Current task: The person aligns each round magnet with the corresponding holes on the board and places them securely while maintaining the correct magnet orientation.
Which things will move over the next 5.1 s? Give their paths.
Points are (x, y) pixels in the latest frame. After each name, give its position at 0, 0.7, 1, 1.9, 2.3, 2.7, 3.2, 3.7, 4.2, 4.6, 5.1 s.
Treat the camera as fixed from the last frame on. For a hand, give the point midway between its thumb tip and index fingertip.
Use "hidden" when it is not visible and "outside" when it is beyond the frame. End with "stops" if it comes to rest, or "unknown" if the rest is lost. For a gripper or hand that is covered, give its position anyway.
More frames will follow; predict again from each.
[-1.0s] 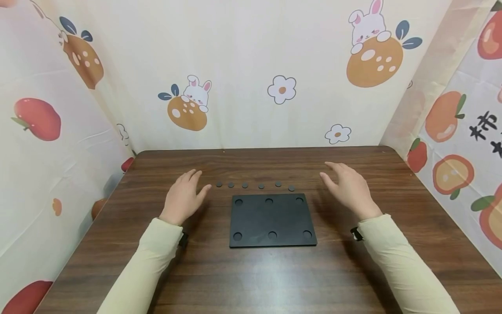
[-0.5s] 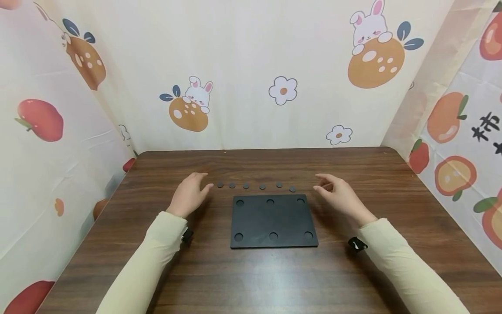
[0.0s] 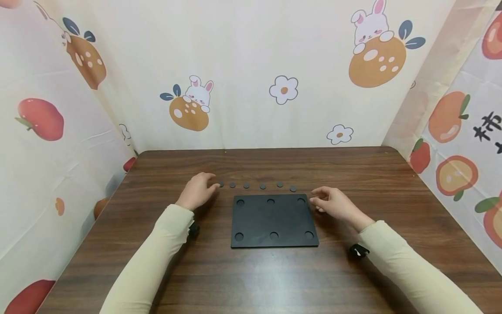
small round black magnet: (220, 185) (220, 185) (220, 185) (222, 185) (222, 185) (224, 187) (228, 191) (232, 193) (236, 196) (241, 200) (242, 201)
left hand: (216, 181) (219, 183) (219, 183) (220, 186) (220, 188) (221, 191) (226, 193) (230, 195) (235, 198) (240, 202) (241, 204)
right hand: (312, 197) (308, 208) stops

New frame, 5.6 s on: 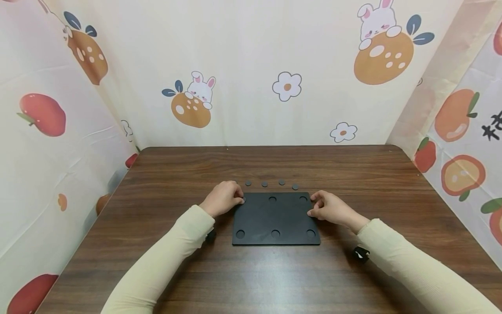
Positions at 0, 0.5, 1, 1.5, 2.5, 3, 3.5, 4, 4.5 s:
left hand: (243, 202) (243, 201) (243, 201) (243, 201) (244, 194) (238, 182) (234, 180) stops

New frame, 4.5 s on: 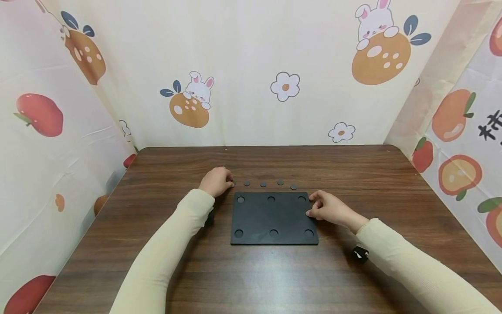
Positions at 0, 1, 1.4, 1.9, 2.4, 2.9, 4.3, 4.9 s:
small round black magnet: (233, 183) (233, 185) (234, 189) (235, 193) (236, 197) (239, 204) (239, 231) (240, 233)
left hand: (232, 183) (233, 188) (233, 191) (234, 195) (236, 199) (239, 206) (238, 233) (238, 237)

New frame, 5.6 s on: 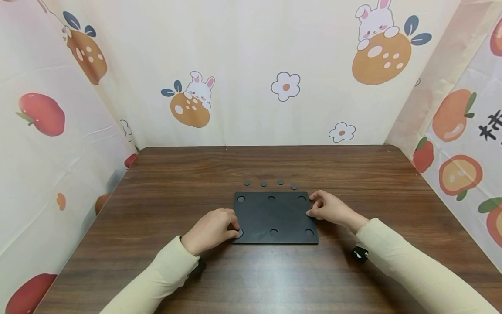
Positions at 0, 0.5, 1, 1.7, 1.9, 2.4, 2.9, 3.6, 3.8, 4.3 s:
left hand: (238, 237) (238, 236) (241, 235) (245, 214) (246, 205) (246, 183) (245, 178) (245, 182) stops

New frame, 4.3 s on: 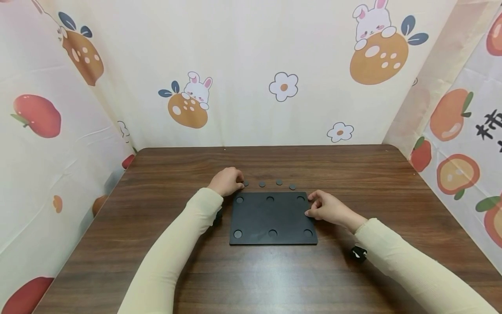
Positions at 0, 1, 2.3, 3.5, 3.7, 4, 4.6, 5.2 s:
small round black magnet: (246, 183) (246, 183) (259, 188) (270, 199) stops
left hand: (244, 185) (245, 185) (259, 190) (271, 201) (271, 201) (271, 201) (272, 202) (270, 196)

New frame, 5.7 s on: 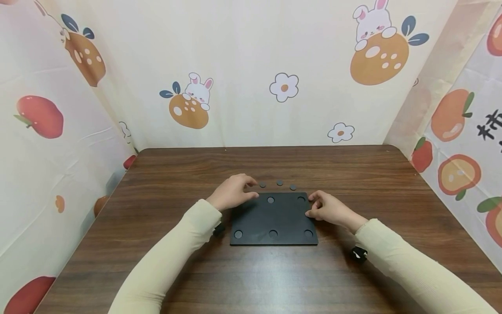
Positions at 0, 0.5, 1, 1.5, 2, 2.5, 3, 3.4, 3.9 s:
left hand: (258, 191) (243, 193) (235, 202) (234, 210) (236, 212) unknown
right hand: (309, 208) (309, 208) (308, 208) (308, 208) (308, 208) (308, 208) (308, 201) (303, 187) (287, 178)

